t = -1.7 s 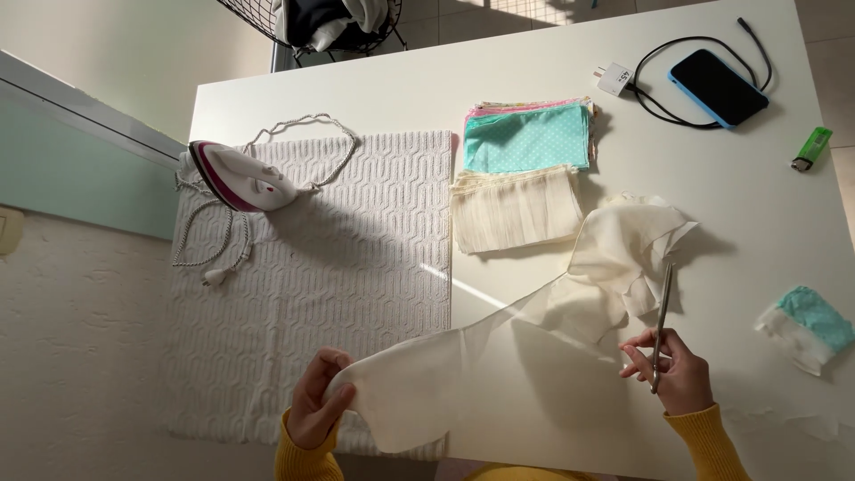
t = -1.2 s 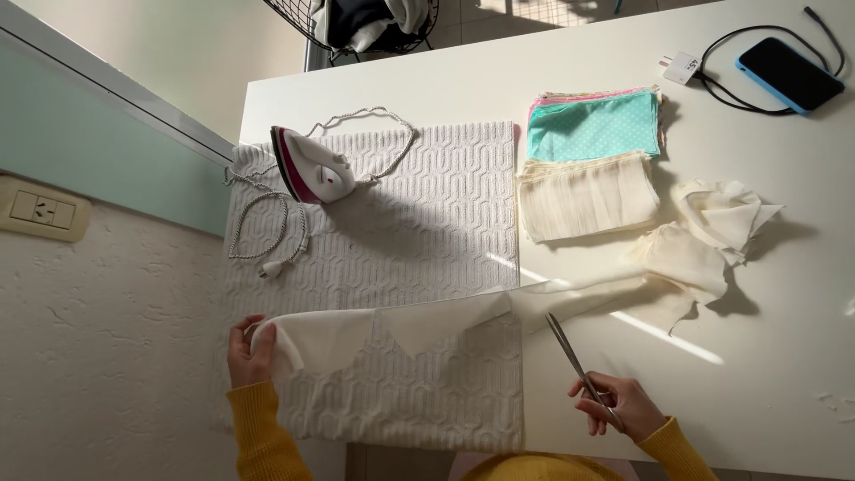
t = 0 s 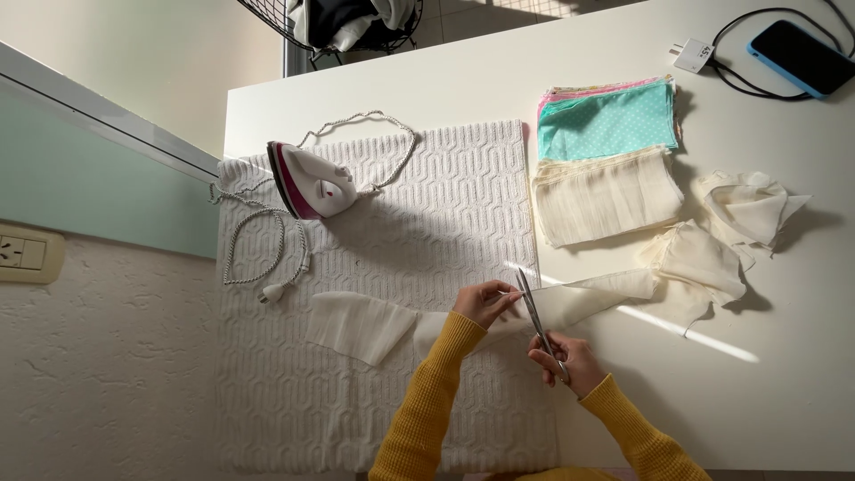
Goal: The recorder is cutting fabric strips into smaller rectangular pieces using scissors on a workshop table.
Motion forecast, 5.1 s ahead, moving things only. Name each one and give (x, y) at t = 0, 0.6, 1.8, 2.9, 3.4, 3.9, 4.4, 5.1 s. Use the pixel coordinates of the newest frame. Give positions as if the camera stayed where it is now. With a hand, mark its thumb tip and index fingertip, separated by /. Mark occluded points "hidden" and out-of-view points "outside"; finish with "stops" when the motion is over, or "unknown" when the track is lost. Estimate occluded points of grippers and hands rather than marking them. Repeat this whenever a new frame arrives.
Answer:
metal scissors: (541, 327) (540, 336) (644, 312) (514, 392) (499, 360) (531, 346) (669, 322) (549, 374)
long cream fabric strip: (608, 290) (625, 285) (689, 267) stops
cream fabric rectangle: hidden hidden (542, 362) (542, 325) stops
cream fabric rectangle: hidden hidden (390, 326) (401, 329) (399, 333) (421, 350) (567, 371) (550, 332)
left hand: (518, 299)/(520, 296) (518, 298)/(521, 298) (470, 372)/(469, 367) (477, 331)/(468, 327) (478, 330)/(479, 330) (491, 354)/(480, 345) (496, 378)/(494, 374) (478, 334)/(476, 319)
right hand: (531, 353)/(532, 353) (523, 362)/(532, 361) (606, 347)/(624, 342) (505, 412)/(506, 422) (480, 378)/(484, 382) (486, 370)/(506, 357) (626, 357)/(648, 353) (536, 399)/(546, 397)

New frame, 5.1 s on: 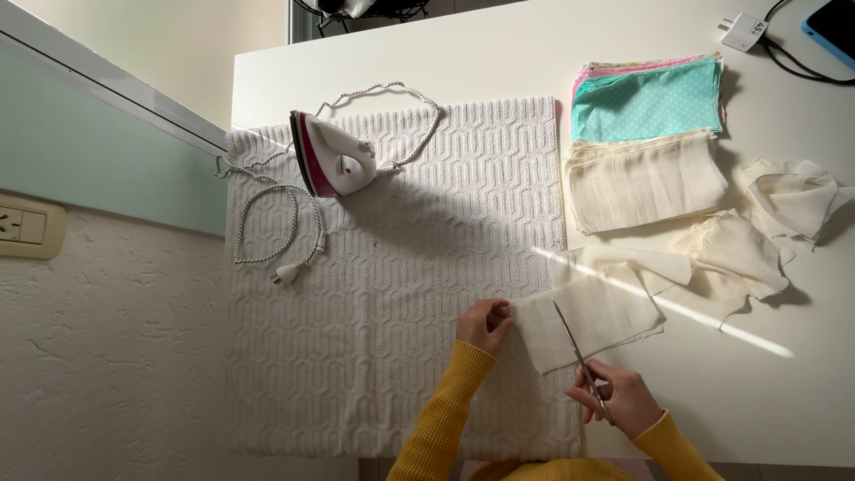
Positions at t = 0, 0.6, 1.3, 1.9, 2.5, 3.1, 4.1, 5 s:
metal scissors: (583, 363) (693, 348) (735, 368) (735, 368) (735, 368) (735, 368) (707, 388) outside
long cream fabric strip: (728, 257) (728, 257) (728, 257) (728, 257) (728, 257) (720, 242) (762, 237) (732, 243)
cream fabric rectangle: (585, 321) (583, 315) (583, 325) (527, 371) (597, 292) (638, 177) stops
left hand: (509, 320)/(506, 305) (521, 300)/(513, 293) (562, 341)/(560, 341) (479, 350)/(475, 332) (563, 279)/(561, 274) (670, 235)/(661, 223) outside (777, 402)/(763, 382)
right hand: (572, 389)/(582, 388) (693, 393)/(713, 358) (602, 335)/(595, 296) (590, 342)/(585, 326) (676, 273)/(677, 257) (778, 305)/(801, 289) (750, 401)/(751, 401) (816, 397)/(814, 393)

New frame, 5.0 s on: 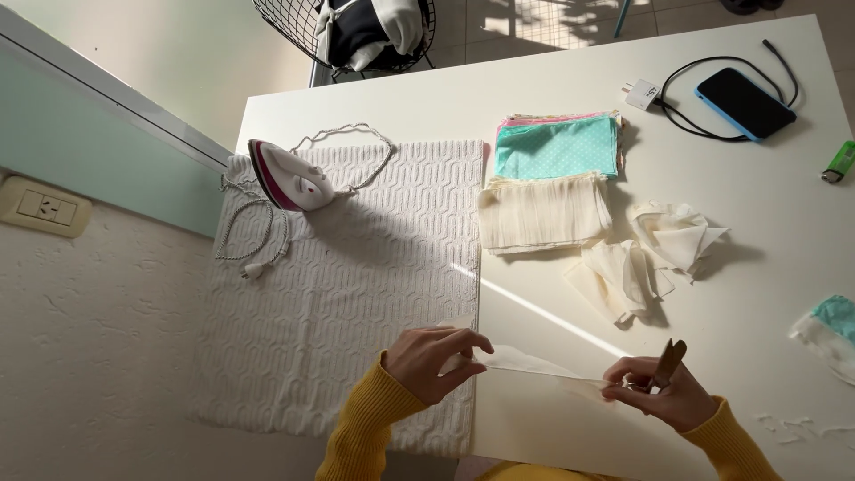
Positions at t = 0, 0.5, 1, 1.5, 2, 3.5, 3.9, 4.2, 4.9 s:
metal scissors: (661, 370) (657, 316) (517, 388) (522, 365) (533, 359) (641, 320) (657, 347) (651, 334) (592, 267)
cream fabric rectangles: (541, 370) (583, 360) (572, 349) (583, 347) (580, 341) (579, 358) (581, 376) (579, 373) (536, 304)
left hand: (486, 360)/(487, 347) (505, 337)/(499, 333) (505, 313)/(504, 310) (507, 320)/(506, 320) (498, 317)/(498, 317) (533, 353)/(516, 331) (526, 355)/(510, 350) (524, 351)/(503, 339) (493, 278)/(486, 275)
right hand: (605, 389)/(609, 387) (634, 328)/(637, 323) (502, 413)/(506, 381) (504, 375)/(506, 378) (504, 371)/(515, 372) (622, 348)/(646, 335) (637, 372)/(656, 362) (638, 358)/(655, 349) (583, 294)/(599, 277)

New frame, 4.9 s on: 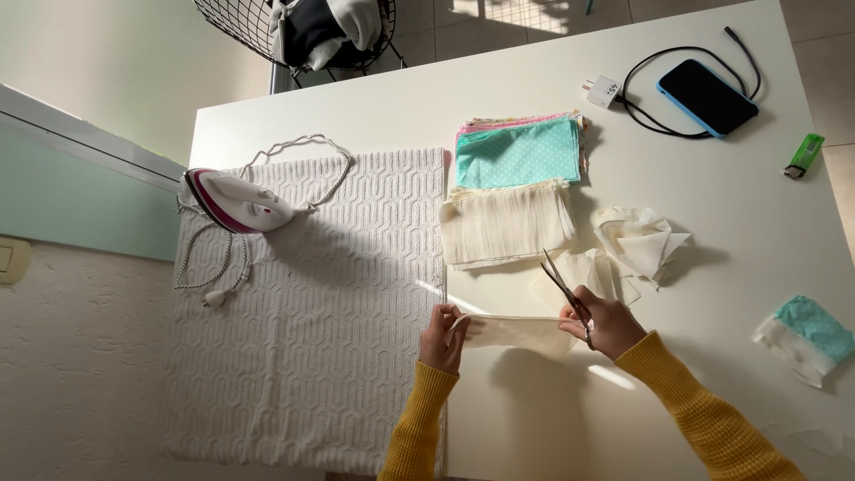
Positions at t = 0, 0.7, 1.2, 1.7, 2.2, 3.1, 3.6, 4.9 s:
metal scissors: (568, 297) (654, 233) (674, 347) (513, 441) (462, 399) (466, 406) (538, 405) (534, 452)
long cream fabric strip: (598, 271) (587, 271) (544, 330) (514, 353) (505, 344) (520, 329) (556, 307) (556, 307)
cream fabric rectangles: (517, 333) (500, 226) stops
cream fabric rectangles: hidden hidden hidden hidden hidden hidden (460, 428) (589, 426)
left hand: (466, 319)/(459, 317) (591, 285)/(562, 281) (423, 396)/(424, 402) (291, 373)/(283, 361) (428, 375)/(419, 359) (426, 375)/(415, 357) (437, 428)/(432, 417) (498, 413)/(498, 410)
right hand: (560, 328)/(574, 310) (621, 250)/(642, 251) (640, 371)/(651, 367) (505, 468)/(516, 475) (449, 421)/(462, 427) (454, 432)/(469, 438) (495, 429)/(519, 429) (527, 475)/outside

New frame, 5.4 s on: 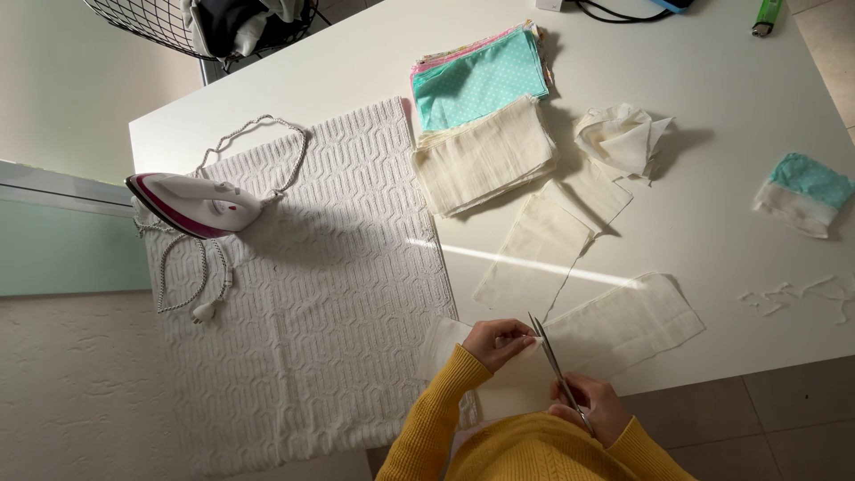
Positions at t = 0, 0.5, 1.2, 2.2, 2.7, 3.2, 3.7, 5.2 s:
metal scissors: (561, 374) (606, 359) (776, 307) (681, 252) (676, 264) (583, 89) (601, 295) (548, 298)
long cream fabric strip: (554, 230) (554, 230) (554, 230) (554, 230) (554, 230) (554, 230) (554, 230) (572, 239)
cream fabric rectangles: (615, 330) (622, 320) (613, 347) (628, 333) (626, 324) (518, 183) (486, 154) (486, 154)
left hand: (533, 341)/(532, 338) (574, 333)/(571, 329) (568, 361)/(559, 344) (574, 337)/(552, 322) (581, 333)/(569, 328) (453, 183)/(439, 164) (498, 259)/(494, 238) (436, 341)/(429, 337)
right hand: (548, 405)/(560, 400) (585, 391)/(600, 391) (698, 328)/(729, 328) (673, 288)/(687, 266) (673, 296)/(685, 278) (568, 126)/(584, 107) (606, 313)/(603, 301) (547, 323)/(560, 327)

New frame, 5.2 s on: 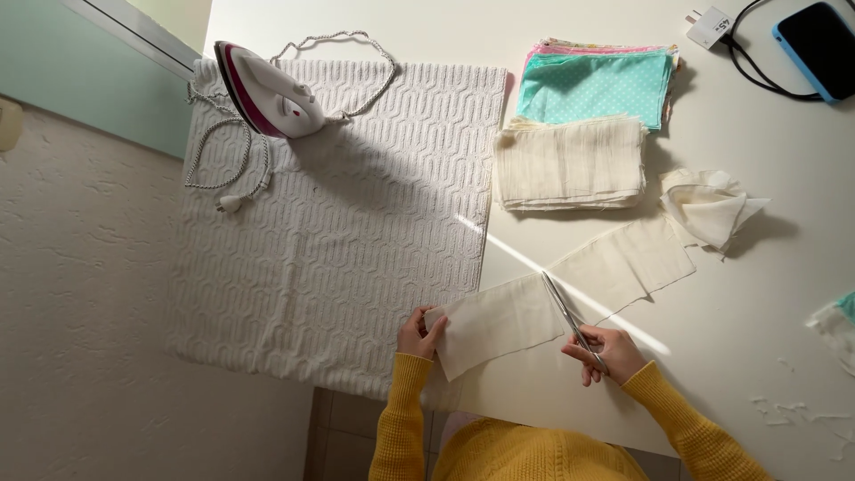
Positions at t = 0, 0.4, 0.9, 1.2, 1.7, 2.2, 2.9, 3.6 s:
metal scissors: (572, 323) (563, 312) (492, 294) (611, 208) (727, 88) (755, 361) outside (695, 370)
long cream fabric strip: (608, 274) (599, 276) (639, 252) (639, 252) (639, 252) (639, 252) (639, 252) (600, 292)
cream fabric rectangle: hidden hidden (487, 309) (538, 244) (575, 157) stops
left hand: (444, 319)/(437, 312) (447, 326)/(438, 315) (468, 316)/(469, 308) (484, 229)/(487, 224) (519, 135)/(510, 127) (564, 339)/(549, 285) (826, 423)/(840, 364) (578, 396)/(584, 356)
right hand: (563, 347)/(571, 354) (553, 336)/(568, 343) (496, 309)/(488, 278) (595, 239)/(613, 220) (681, 107)/(711, 97) (713, 351)/(728, 358) outside (677, 398)/(684, 397)

